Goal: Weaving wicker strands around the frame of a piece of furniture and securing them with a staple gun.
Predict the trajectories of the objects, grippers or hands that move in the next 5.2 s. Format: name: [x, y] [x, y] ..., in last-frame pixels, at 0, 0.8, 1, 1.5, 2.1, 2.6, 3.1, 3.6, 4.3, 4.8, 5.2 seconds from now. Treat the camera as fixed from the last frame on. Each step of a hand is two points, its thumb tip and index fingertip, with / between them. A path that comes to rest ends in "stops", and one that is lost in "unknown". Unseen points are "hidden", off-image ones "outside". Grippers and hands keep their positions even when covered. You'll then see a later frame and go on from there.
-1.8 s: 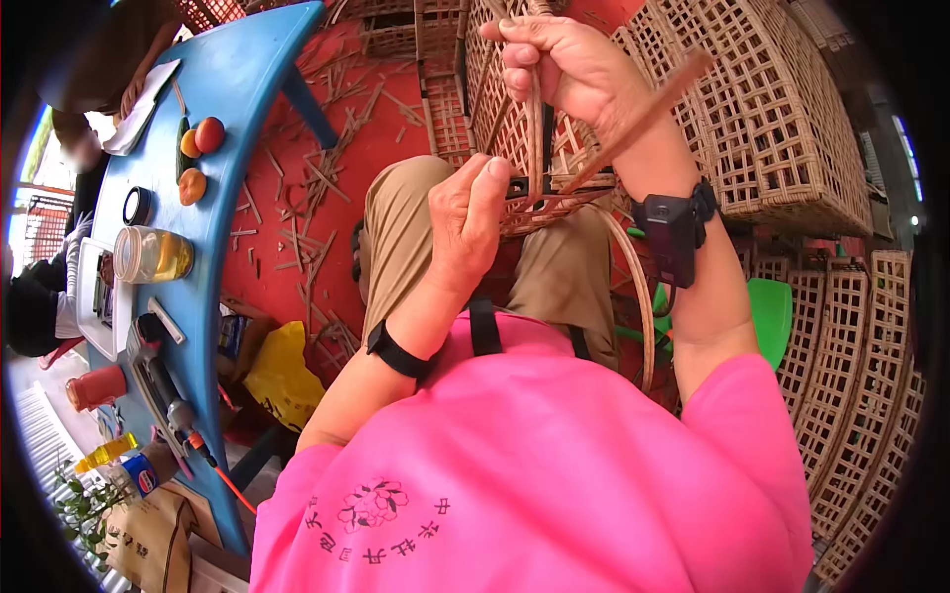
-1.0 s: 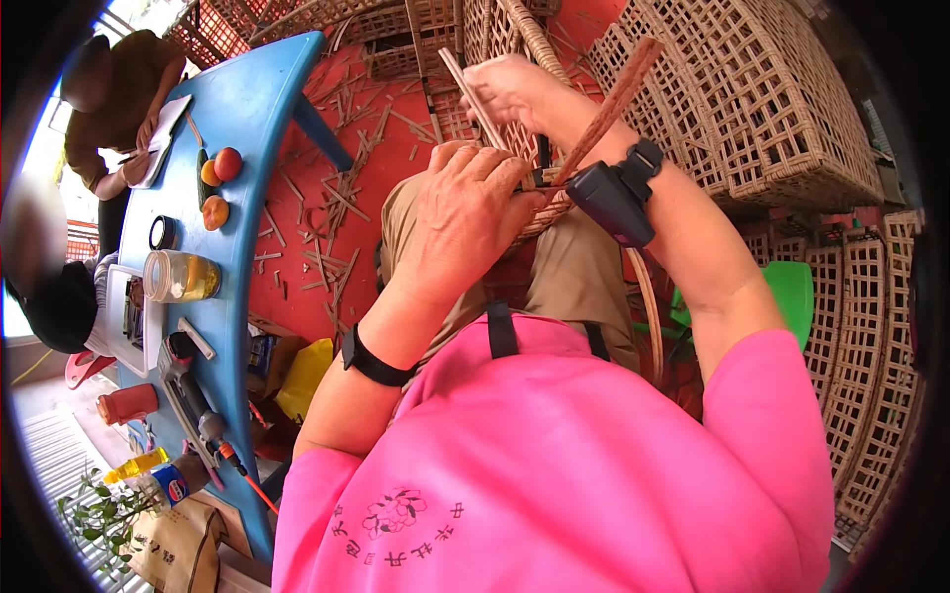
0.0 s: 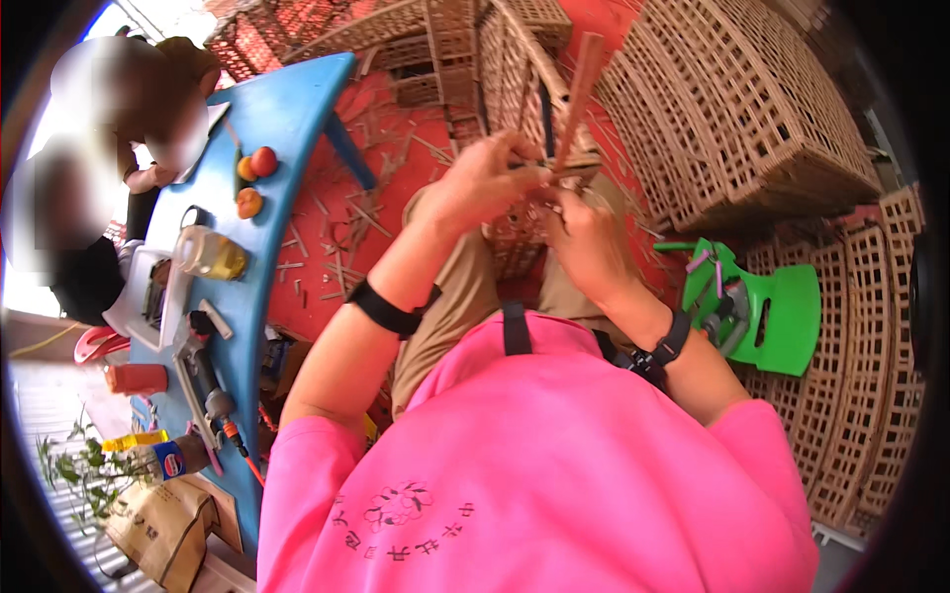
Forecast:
woven wicker furniture frame: [522, 116] [508, 111] [508, 111] [510, 112] [517, 112] [546, 124] [548, 127] [549, 127] [518, 115] [509, 112] [506, 109]
wicker binding strand: [552, 190] [564, 200] [570, 200] [566, 208] [578, 240] [586, 265] [576, 222] [558, 219] [569, 200] [568, 197] [566, 182]
left hand: [540, 177]/[529, 164] [561, 185]/[546, 164] [562, 188]/[547, 166] [565, 192]/[549, 169] [565, 174]/[560, 175] [547, 168]/[546, 175] [540, 160]/[543, 163] [539, 162]/[543, 167] [552, 165]/[551, 177] stops
right hand: [544, 212]/[548, 200] [557, 212]/[560, 197] [554, 208]/[553, 199] [566, 215]/[575, 219] [578, 257]/[591, 266] [598, 270]/[575, 246] [594, 242]/[585, 230] [565, 223]/[558, 228] [570, 202]/[564, 201] [563, 205]/[567, 199] [592, 211]/[596, 181]

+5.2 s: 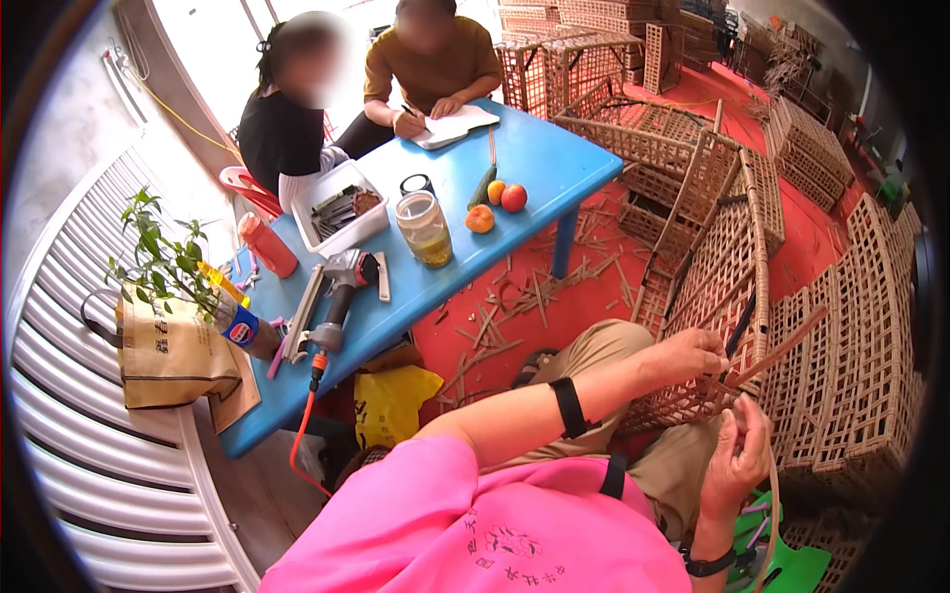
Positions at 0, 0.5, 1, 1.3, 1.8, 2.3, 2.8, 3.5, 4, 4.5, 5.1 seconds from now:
woven wicker furniture frame: [715, 299] [716, 294] [714, 293] [716, 292] [714, 292] [724, 303] [731, 310] [727, 318] [723, 313] [732, 332] [741, 326]
wicker binding strand: [720, 383] [732, 367] [730, 371] [751, 390] [749, 401] [746, 380] [738, 377] [757, 365] [742, 352] [722, 298] [720, 402]
left hand: [725, 365]/[718, 371] [725, 367]/[716, 372] [723, 365]/[717, 370] [724, 365]/[716, 370] [727, 370]/[719, 377] [713, 367]/[709, 360] [700, 366]/[708, 361] [717, 351]/[716, 357] [714, 345]/[708, 351] [712, 395]/[723, 370] [715, 385]/[724, 363]
right hand: [729, 417]/[745, 397] [732, 385]/[740, 364] [731, 382]/[737, 380] [775, 397]/[777, 394] [774, 417]/[779, 415] [744, 386]/[758, 377] [741, 380]/[726, 370] [775, 371]/[755, 369] [766, 305]/[745, 309] [719, 299]/[720, 306] [720, 417]/[722, 406]

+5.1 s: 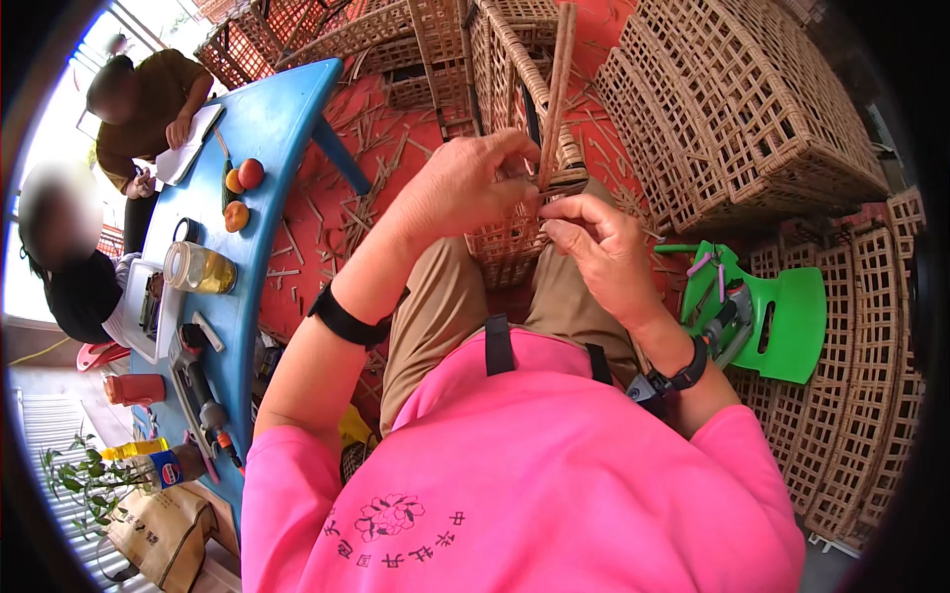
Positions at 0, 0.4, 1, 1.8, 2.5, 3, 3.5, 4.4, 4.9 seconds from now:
wicker binding strand: [540, 208] [530, 214] [532, 212] [553, 248] [539, 223] [537, 221] [533, 213] [537, 168] [558, 176]
left hand: [528, 192]/[525, 163] [532, 180]/[535, 167] [529, 171]/[532, 168] stops
right hand: [552, 223]/[549, 209] [534, 235]/[536, 213] [530, 224]/[538, 225] [555, 249]/[542, 232] [540, 223]/[530, 227] [545, 222]/[531, 231] [535, 211]/[530, 211] [564, 149]/[564, 125] [619, 153]/[587, 150]

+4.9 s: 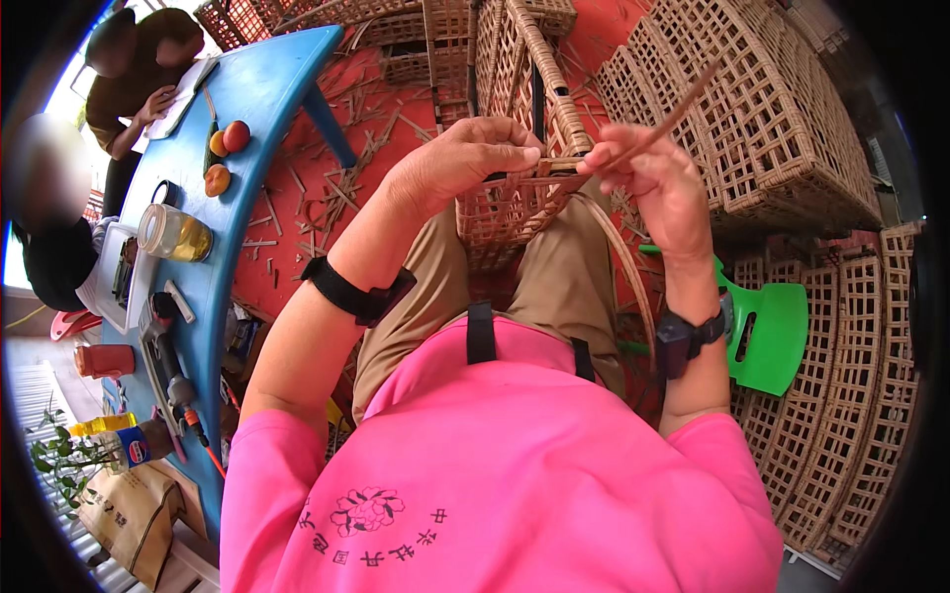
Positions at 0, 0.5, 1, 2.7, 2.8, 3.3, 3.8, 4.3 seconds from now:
wicker binding strand: [567, 163] [548, 165] [578, 153] [564, 189] [561, 187] [548, 197] [558, 211] [551, 195]
left hand: [536, 155]/[538, 154] [539, 155]/[543, 157] [540, 155]/[545, 159] [548, 172]/[553, 156] [551, 170]/[556, 157] [549, 151]/[553, 158] [547, 153]/[550, 157] [555, 154]/[552, 161]
right hand: [633, 149]/[600, 141] [553, 175]/[558, 160] [602, 136]/[608, 130] [591, 216]/[592, 198] [574, 220]/[576, 202] [547, 209]/[556, 204] [567, 211]/[554, 190] [557, 194]/[548, 199]

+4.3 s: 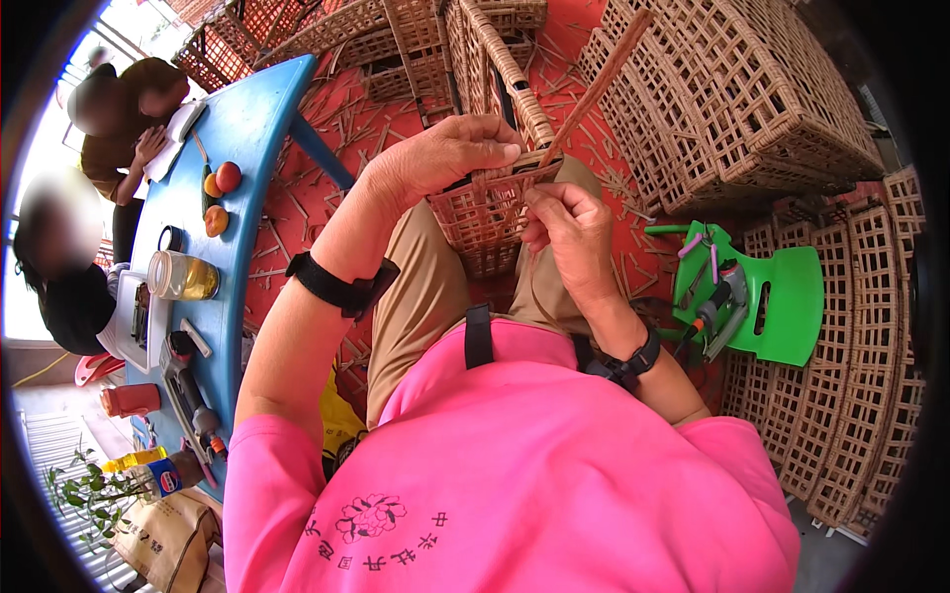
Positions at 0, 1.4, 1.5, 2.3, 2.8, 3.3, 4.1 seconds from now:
woven wicker furniture frame: [490, 98] [489, 99] [489, 99] [481, 100] [482, 98] [501, 97] [517, 114]
wicker binding strand: [527, 193] [526, 174] [528, 173] [520, 150] [512, 149] [516, 166] [513, 174]
right hand: [532, 191]/[525, 197] [536, 176]/[547, 172] [537, 179]/[548, 163] [524, 142]/[535, 138] [519, 138]/[523, 132] [606, 112]/[607, 96] [707, 296]/[728, 305]

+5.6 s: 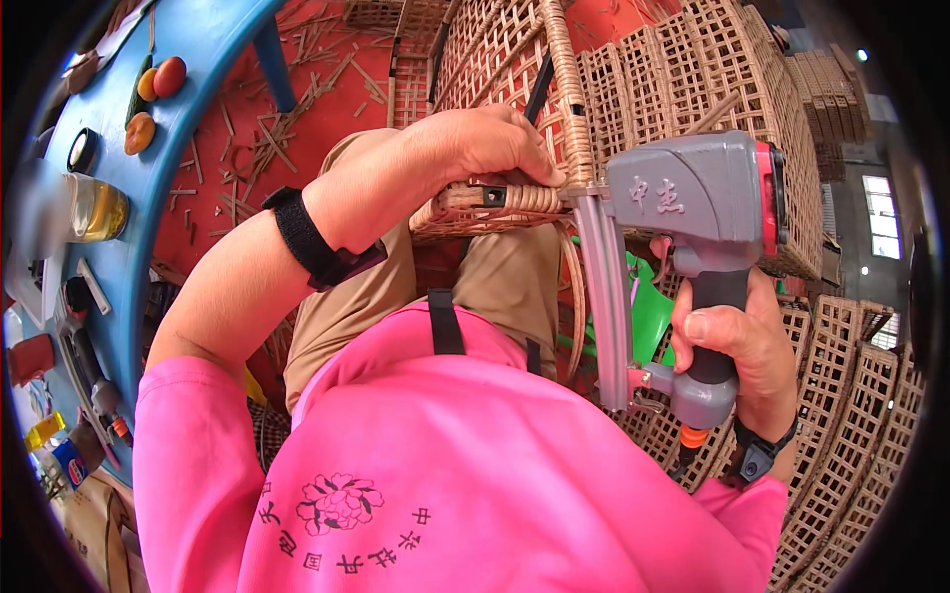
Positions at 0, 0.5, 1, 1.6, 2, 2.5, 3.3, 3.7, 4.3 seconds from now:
grey pneumatic staple gun: [690, 245] [692, 235] [692, 230] [690, 227] [693, 228] [691, 227] [692, 228] [694, 226] [696, 270]
right hand: [693, 317]/[673, 274] [696, 315]/[679, 279] [700, 311]/[684, 268] [699, 308]/[684, 263] [698, 311]/[681, 257] [694, 308]/[677, 252] [698, 307]/[685, 264] [693, 301]/[677, 260] [687, 350]/[677, 301]

